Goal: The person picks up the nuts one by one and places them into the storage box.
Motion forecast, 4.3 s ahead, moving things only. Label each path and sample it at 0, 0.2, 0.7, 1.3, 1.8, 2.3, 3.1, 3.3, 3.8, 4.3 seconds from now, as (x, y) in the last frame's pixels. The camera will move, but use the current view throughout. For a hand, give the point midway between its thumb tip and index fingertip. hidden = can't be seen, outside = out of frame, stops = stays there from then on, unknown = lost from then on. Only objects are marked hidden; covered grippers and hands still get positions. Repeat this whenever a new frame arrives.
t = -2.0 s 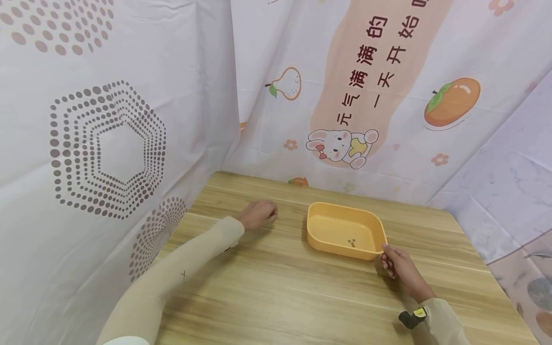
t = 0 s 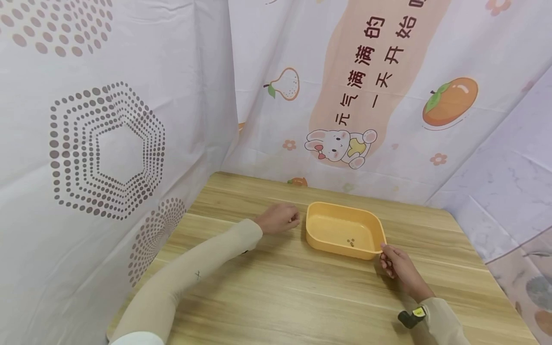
left hand: (297, 223) (299, 224) (303, 226) (307, 229) (309, 231) (309, 232) (299, 227) (294, 226) (276, 222) (258, 219)

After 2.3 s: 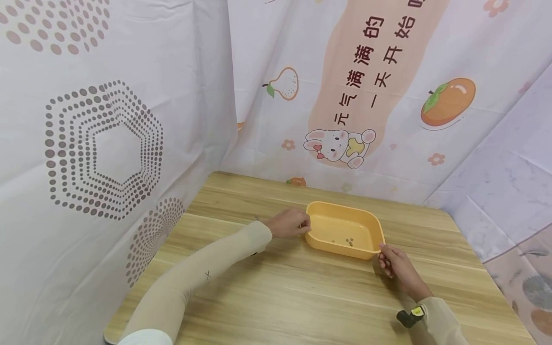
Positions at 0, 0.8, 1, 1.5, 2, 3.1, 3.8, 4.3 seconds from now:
left hand: (308, 232) (298, 227) (292, 226) (275, 222) (257, 219) (254, 220) stops

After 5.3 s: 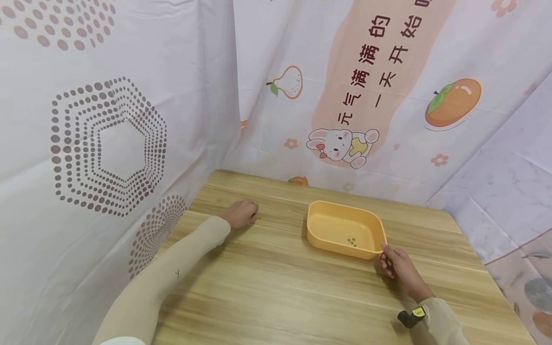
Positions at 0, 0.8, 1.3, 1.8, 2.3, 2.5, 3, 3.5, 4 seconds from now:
left hand: (253, 219) (258, 216) (264, 215) (269, 217) (273, 217) (276, 218) (285, 219) (293, 220) (298, 221)

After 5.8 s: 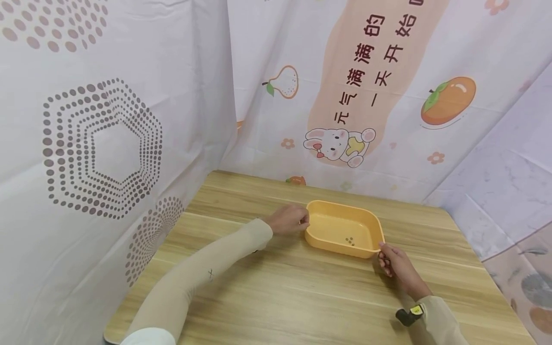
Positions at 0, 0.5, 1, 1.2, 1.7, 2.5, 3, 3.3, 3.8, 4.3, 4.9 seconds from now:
left hand: (305, 226) (306, 226) (301, 225) (294, 223) (274, 216) (254, 217) stops

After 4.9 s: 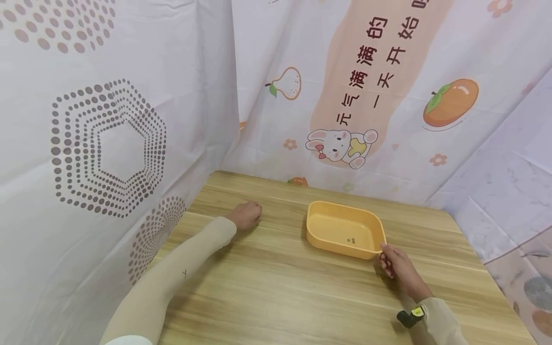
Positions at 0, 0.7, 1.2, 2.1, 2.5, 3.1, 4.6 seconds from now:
small metal nut: hidden hidden (270, 214) (280, 213) (286, 216) (296, 217) (311, 223)
left hand: (255, 220) (260, 217) (266, 217) (276, 216) (282, 216) (293, 218) (308, 225)

